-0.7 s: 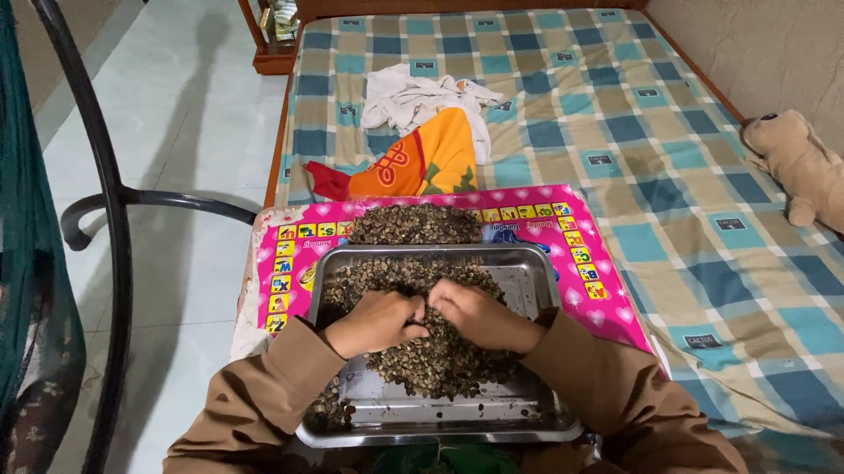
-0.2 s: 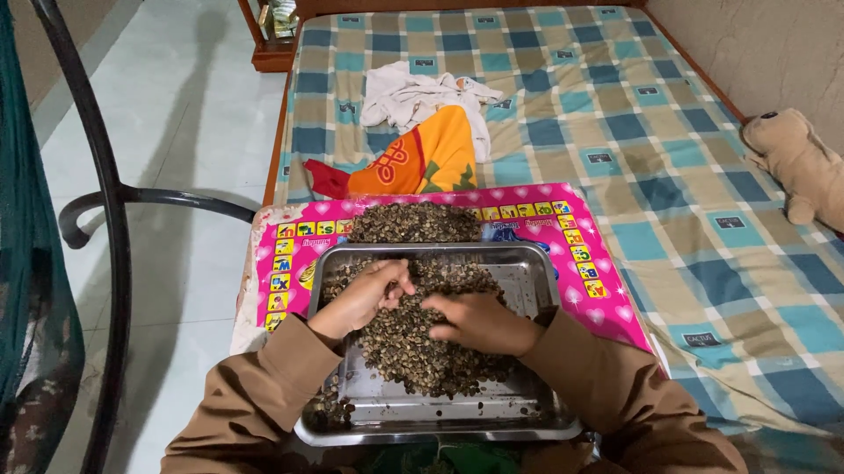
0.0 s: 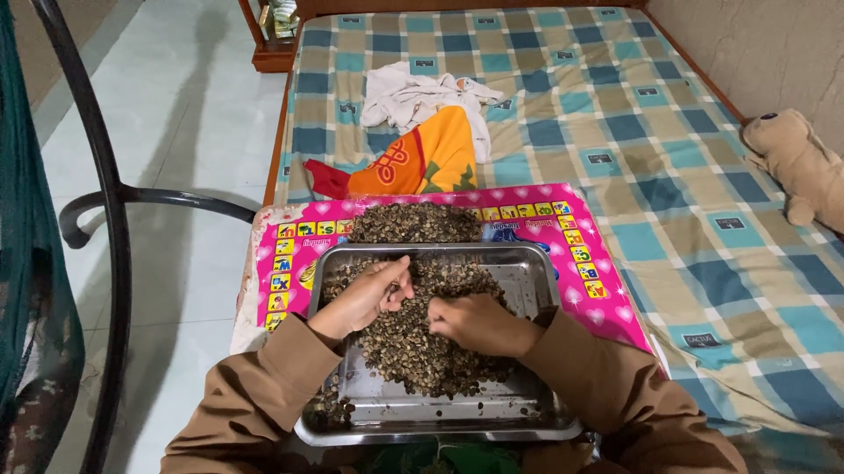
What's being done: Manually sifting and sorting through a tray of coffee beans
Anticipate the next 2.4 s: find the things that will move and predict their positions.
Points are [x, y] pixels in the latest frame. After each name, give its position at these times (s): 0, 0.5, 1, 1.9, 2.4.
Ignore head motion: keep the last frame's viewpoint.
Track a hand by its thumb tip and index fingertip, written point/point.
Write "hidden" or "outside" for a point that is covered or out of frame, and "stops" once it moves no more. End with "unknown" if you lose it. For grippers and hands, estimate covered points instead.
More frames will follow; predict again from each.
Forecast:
left hand: [408, 256]/[406, 285] [411, 265]/[403, 292] [423, 286]/[415, 300] [415, 283]/[401, 296] [417, 286]/[403, 299]
right hand: [436, 325]/[428, 311] [435, 298]/[449, 310] [437, 304]/[437, 306] [443, 330]/[429, 316] [439, 289]/[434, 303]

